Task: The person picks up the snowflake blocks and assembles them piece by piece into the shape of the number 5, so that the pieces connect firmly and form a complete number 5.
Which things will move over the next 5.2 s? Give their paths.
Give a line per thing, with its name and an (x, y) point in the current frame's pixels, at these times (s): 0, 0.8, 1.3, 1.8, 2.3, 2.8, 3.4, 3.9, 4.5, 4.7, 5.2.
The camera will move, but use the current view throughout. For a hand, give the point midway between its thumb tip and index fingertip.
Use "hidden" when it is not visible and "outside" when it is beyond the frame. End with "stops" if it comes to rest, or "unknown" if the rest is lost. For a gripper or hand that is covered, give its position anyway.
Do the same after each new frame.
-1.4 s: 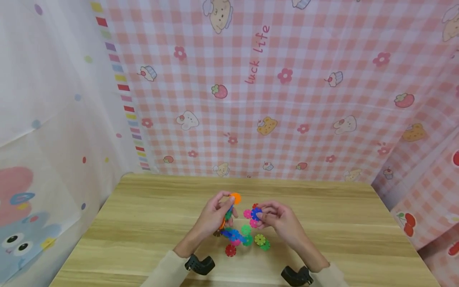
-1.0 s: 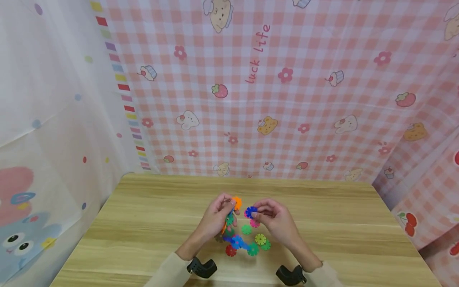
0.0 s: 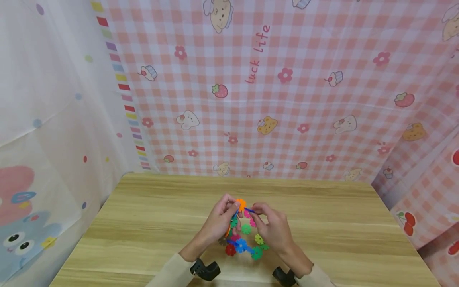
multicolored snowflake block chain: (233, 230) (233, 228) (231, 226) (224, 222) (221, 223) (223, 224) (227, 225) stops
dark blue snowflake block: (250, 210) (249, 209) (245, 207) (234, 202) (232, 202) (234, 202) (240, 206) stops
left hand: (238, 202) (239, 201) (237, 197) (231, 194) (232, 198) (234, 199) (238, 203) (239, 203) (240, 202) (241, 202) (240, 198)
right hand: (249, 209) (247, 209) (248, 209) (258, 205) (255, 203) (254, 203) (257, 206) (259, 203) (254, 204) (253, 205) (251, 207)

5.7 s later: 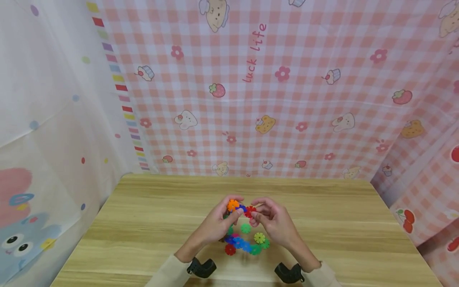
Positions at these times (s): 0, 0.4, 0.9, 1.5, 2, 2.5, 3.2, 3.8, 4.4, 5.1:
multicolored snowflake block chain: (229, 229) (229, 231) (230, 231) (231, 232) (232, 231) (229, 227) (223, 227) (217, 227) stops
dark blue snowflake block: (243, 209) (244, 210) (244, 209) (243, 209) (242, 208) (241, 207) (231, 204) (225, 204) stops
red snowflake block: (250, 211) (249, 213) (249, 212) (249, 211) (248, 211) (247, 207) (239, 204) (233, 205) stops
left hand: (242, 201) (242, 203) (242, 201) (243, 200) (241, 198) (238, 196) (232, 197) (227, 198) (232, 205) (232, 204)
right hand: (249, 207) (248, 209) (247, 208) (248, 206) (247, 205) (248, 203) (259, 203) (257, 212) (252, 215) (252, 217)

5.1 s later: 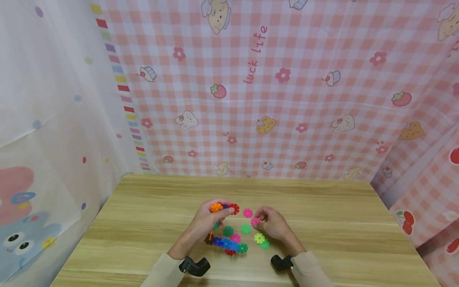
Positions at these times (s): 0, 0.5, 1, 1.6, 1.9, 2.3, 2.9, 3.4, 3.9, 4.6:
dark blue snowflake block: (225, 206) (226, 206) hidden hidden hidden hidden hidden hidden hidden (227, 223)
red snowflake block: (234, 209) (235, 209) (234, 210) (236, 212) (236, 212) (237, 215) (238, 216) (239, 217) (238, 216) (233, 219)
pink snowflake block: (255, 222) (256, 221) (256, 218) (246, 215) (246, 215) (249, 213) (248, 213) (247, 214) (244, 214) (240, 214)
right hand: (252, 218) (256, 217) (254, 211) (246, 208) (246, 208) (249, 205) (248, 205) (247, 206) (245, 204) (242, 204)

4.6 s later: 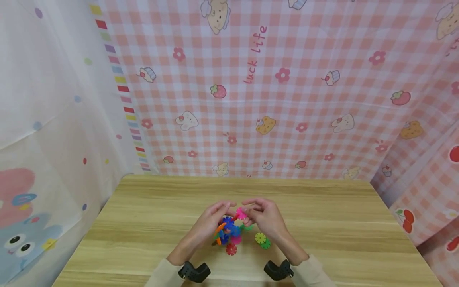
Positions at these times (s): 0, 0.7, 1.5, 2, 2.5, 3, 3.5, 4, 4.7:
multicolored snowflake block chain: (227, 230) (227, 233) (223, 233) (222, 232) (226, 238) (223, 241) (221, 244) stops
dark blue snowflake block: (227, 222) (230, 227) (227, 222) (228, 222) (232, 223) (230, 225) (233, 231) stops
pink snowflake block: (241, 214) (237, 213) (231, 205) (230, 205) (230, 205) (230, 205) (237, 214) (239, 216) (239, 217)
light green snowflake block: (247, 228) (247, 228) (247, 228) (247, 228) (249, 225) (249, 215) (245, 208) (246, 210) (246, 212)
left hand: (232, 201) (236, 211) (230, 203) (231, 204) (232, 203) (232, 204) (238, 211) (239, 214) (240, 215)
right hand: (242, 204) (239, 205) (248, 214) (245, 220) (249, 219) (249, 209) (245, 202) stops

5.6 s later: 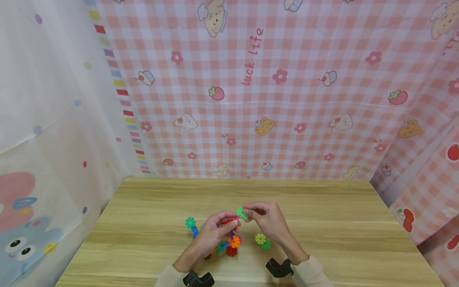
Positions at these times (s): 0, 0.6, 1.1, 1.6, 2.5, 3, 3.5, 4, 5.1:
multicolored snowflake block chain: (221, 247) (220, 247) (219, 246) (212, 242) (207, 239) (208, 238) (208, 240) (210, 240) (212, 250)
dark blue snowflake block: (232, 234) (230, 233) (228, 232) (220, 229) (215, 226) (215, 225) (214, 225) (216, 226) (220, 234)
red snowflake block: hidden hidden (231, 225) (223, 221) (216, 219) (215, 218) (215, 219) (217, 219) (220, 226)
light green snowflake block: (242, 213) (239, 211) (236, 209) (227, 206) (220, 203) (219, 202) (218, 201) (222, 203) (225, 211)
dark green snowflake block: hidden hidden hidden (226, 229) (226, 229) (228, 228) (231, 225) (236, 209) (237, 208)
left hand: (237, 215) (235, 212) (233, 211) (224, 208) (219, 204) (218, 203) (218, 202) (221, 203) (224, 206)
right hand: (242, 206) (238, 204) (236, 201) (236, 202) (224, 224) (226, 224) (232, 218) (237, 203) (238, 203)

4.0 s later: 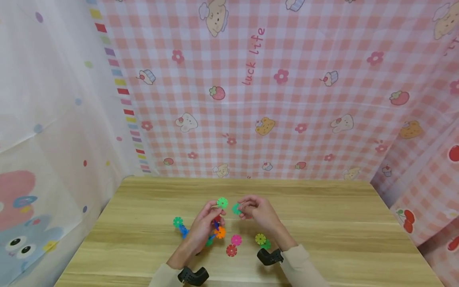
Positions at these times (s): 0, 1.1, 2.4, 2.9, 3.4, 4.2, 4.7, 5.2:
multicolored snowflake block chain: (210, 240) (213, 250) (210, 252) stops
dark blue snowflake block: (217, 226) (221, 234) (218, 239) (217, 238) (219, 238) (217, 236) stops
red snowflake block: (217, 219) (221, 226) (220, 228) (220, 229) (219, 229) (217, 228) stops
light green snowflake block: (222, 203) (226, 211) (229, 215) (229, 215) (229, 215) (225, 212) (224, 212) (220, 212)
right hand: (237, 203) (238, 203) (236, 213) (235, 213) (234, 211) (235, 216) (236, 230) (235, 234)

